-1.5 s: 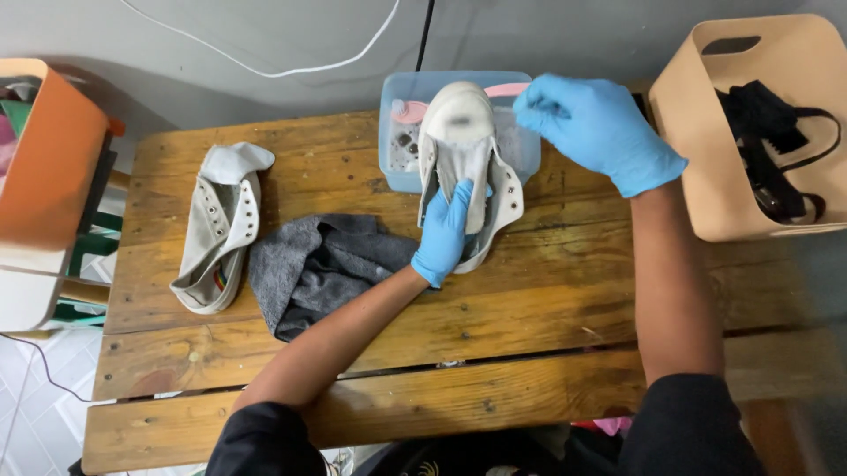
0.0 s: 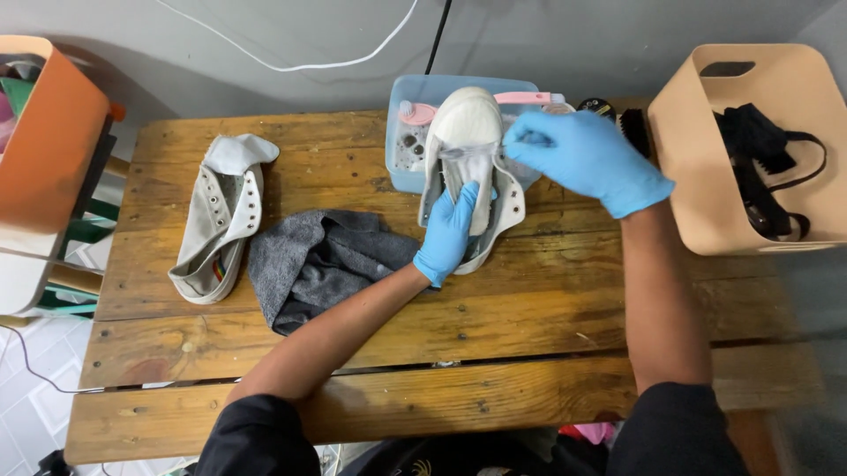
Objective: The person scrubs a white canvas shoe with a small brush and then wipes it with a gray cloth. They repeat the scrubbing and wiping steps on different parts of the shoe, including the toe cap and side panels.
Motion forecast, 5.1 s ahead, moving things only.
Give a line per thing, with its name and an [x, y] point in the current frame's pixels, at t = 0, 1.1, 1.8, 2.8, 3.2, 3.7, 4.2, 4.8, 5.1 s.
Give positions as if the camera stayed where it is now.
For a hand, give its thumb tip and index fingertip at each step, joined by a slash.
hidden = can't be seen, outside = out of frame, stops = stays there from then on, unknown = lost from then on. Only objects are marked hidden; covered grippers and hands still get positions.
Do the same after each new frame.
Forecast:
small clear-handled toothbrush: [495, 148] [493, 119] [511, 118] [534, 104] [525, 113] [519, 132] [529, 121] [525, 126] [503, 141]
left hand: [473, 187]/[475, 160] [471, 171]/[482, 165] [475, 176]/[485, 165] [482, 180]/[496, 183] [480, 177]/[492, 178] stops
right hand: [524, 140]/[530, 158] [520, 118]/[527, 120] [544, 106]/[555, 115] [568, 107]/[571, 113] [547, 117]/[556, 113] [537, 135]/[537, 131] [544, 132]/[542, 133] [538, 133]/[542, 137] [530, 139]/[531, 143]

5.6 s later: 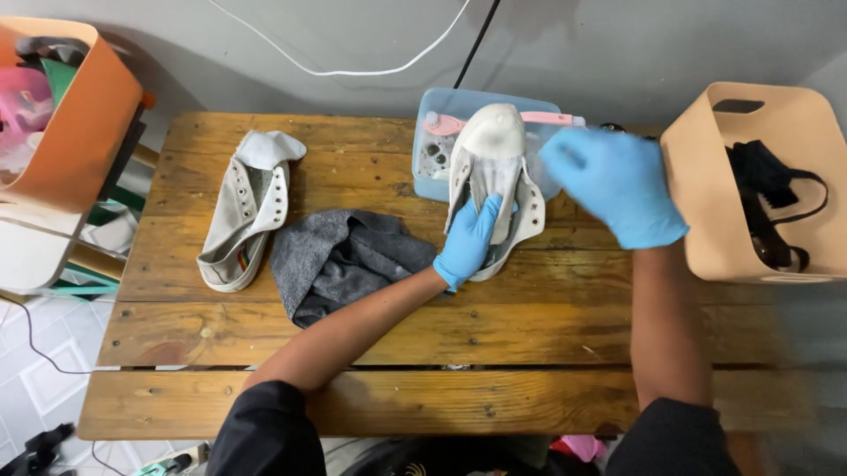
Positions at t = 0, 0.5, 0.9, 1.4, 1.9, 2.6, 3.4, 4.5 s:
small clear-handled toothbrush: [529, 153] [537, 137] [551, 145] [535, 174] [541, 159] [617, 139] [555, 153] [577, 158]
left hand: [499, 188]/[509, 184] [491, 184]/[505, 182] [490, 188]/[504, 188] [496, 186]/[511, 184] [496, 201]/[501, 181] [495, 200]/[497, 172] [507, 183]/[516, 177] [497, 186]/[504, 162]
right hand: [552, 152]/[561, 160] [564, 139]/[573, 148] [562, 148]/[572, 150] [545, 180]/[549, 181] [569, 162]/[597, 180] [641, 140]/[620, 143] [561, 157]/[565, 154] [607, 152]/[602, 161]

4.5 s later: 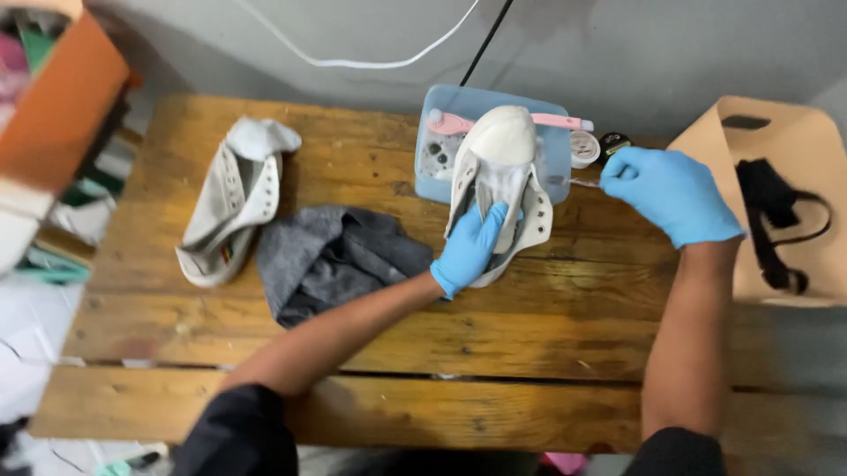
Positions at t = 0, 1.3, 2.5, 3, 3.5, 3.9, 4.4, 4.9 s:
small clear-handled toothbrush: [586, 184] [530, 167] [551, 178] [550, 176] [531, 182] [519, 189] [555, 179] [534, 191]
left hand: [503, 207]/[510, 181] [514, 196]/[528, 220] [499, 209]/[504, 182] [492, 209]/[502, 191] [494, 201]/[505, 207] [509, 198]/[518, 197] [499, 208]/[507, 189] [501, 199]/[513, 199]
right hand: [618, 180]/[612, 189] [547, 177]/[559, 174] [577, 183]/[576, 187] [575, 184]/[574, 186] [541, 188]/[558, 177] [536, 187]/[553, 187] [589, 181]/[590, 192] [556, 187]/[562, 177]

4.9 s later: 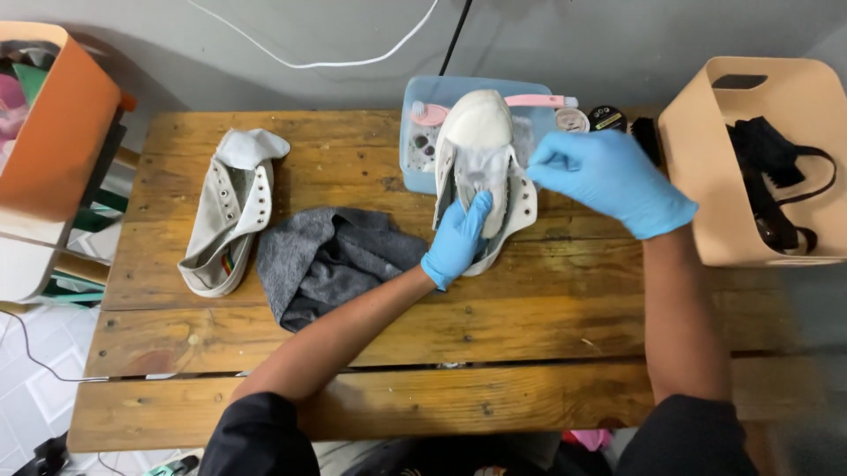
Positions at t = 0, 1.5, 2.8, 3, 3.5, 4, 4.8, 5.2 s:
small clear-handled toothbrush: [516, 172] [546, 148] [499, 161] [497, 164] [524, 182] [535, 165] [499, 181] [522, 176]
right hand: [538, 165]/[544, 155] [573, 144]/[568, 148] [524, 155]/[527, 160] [512, 166]/[515, 155] [553, 161]/[551, 177] [554, 161]/[553, 168] [517, 176]/[517, 162] [538, 162]/[540, 157]

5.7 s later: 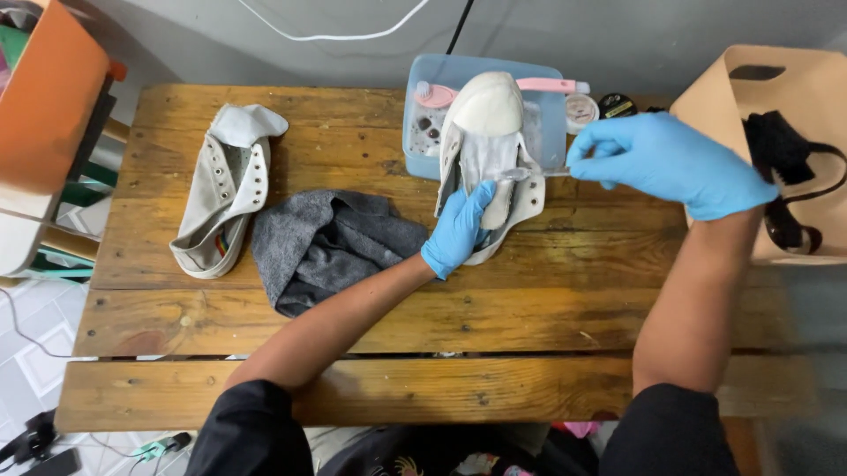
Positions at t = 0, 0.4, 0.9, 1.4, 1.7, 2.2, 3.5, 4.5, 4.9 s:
small clear-handled toothbrush: [551, 172] [545, 170] [522, 135] [548, 128] [550, 160] [576, 100] [558, 153] [548, 138] [554, 145]
left hand: [491, 185]/[508, 166] [491, 185]/[504, 162] [486, 178]/[502, 161] [488, 184]/[505, 170] [487, 186]/[499, 165] [493, 183]/[509, 167] [493, 183]/[505, 167] [502, 179]/[518, 191] [497, 178]/[508, 162]
right hand: [566, 163]/[573, 179] [567, 163]/[575, 178] [537, 154]/[545, 150] [576, 139]/[578, 145] [574, 146]/[584, 155] [591, 107]/[590, 105] [580, 142]/[585, 145] [570, 144]/[573, 154] [582, 140]/[579, 151]

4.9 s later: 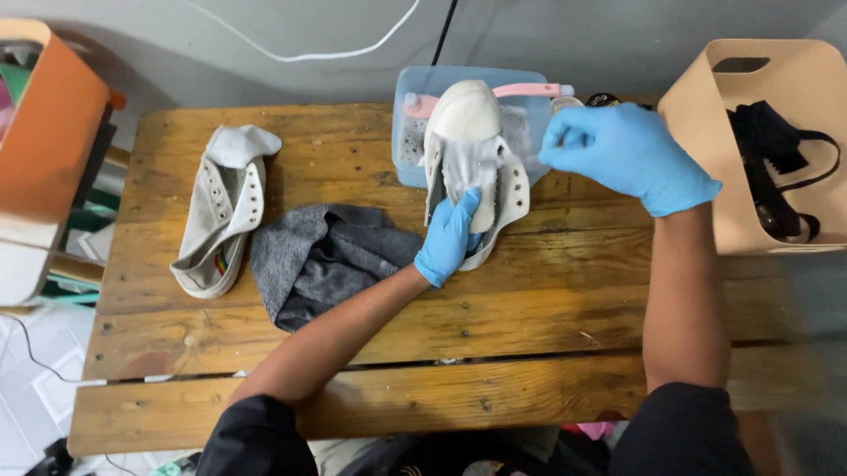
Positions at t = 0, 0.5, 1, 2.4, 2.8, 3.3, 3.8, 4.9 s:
small clear-handled toothbrush: [527, 159] [491, 149] [512, 169] [512, 177] [492, 170] [513, 170] [530, 140] hidden
left hand: [476, 192]/[488, 175] [473, 190]/[488, 172] [475, 194]/[489, 170] [474, 195]/[489, 174] [480, 180]/[495, 190] [477, 191]/[492, 169] [476, 192]/[488, 173] [484, 190]/[499, 171]
right hand: [553, 153]/[552, 163] [510, 160]/[518, 145] [536, 151]/[541, 154] [536, 164]/[542, 173] [513, 165]/[516, 152] [539, 155]/[543, 164] [553, 147]/[555, 154] [491, 87]/[482, 111]

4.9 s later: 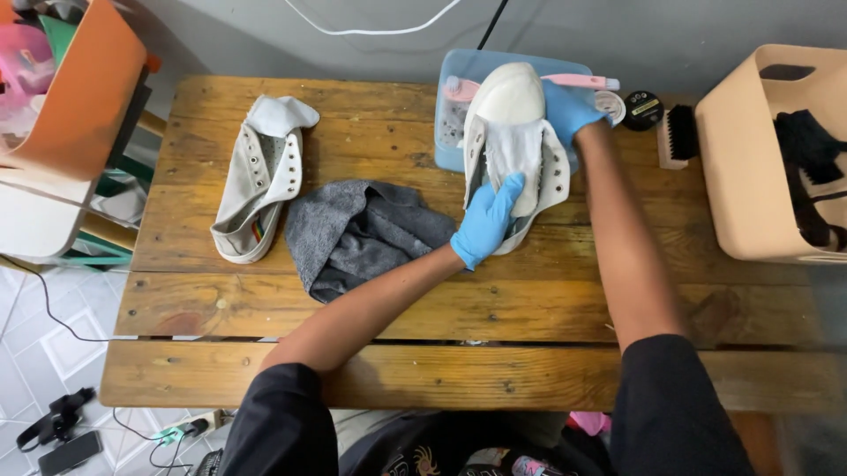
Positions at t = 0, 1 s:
right hand: [528, 78]/[515, 103] [585, 141]/[583, 146]

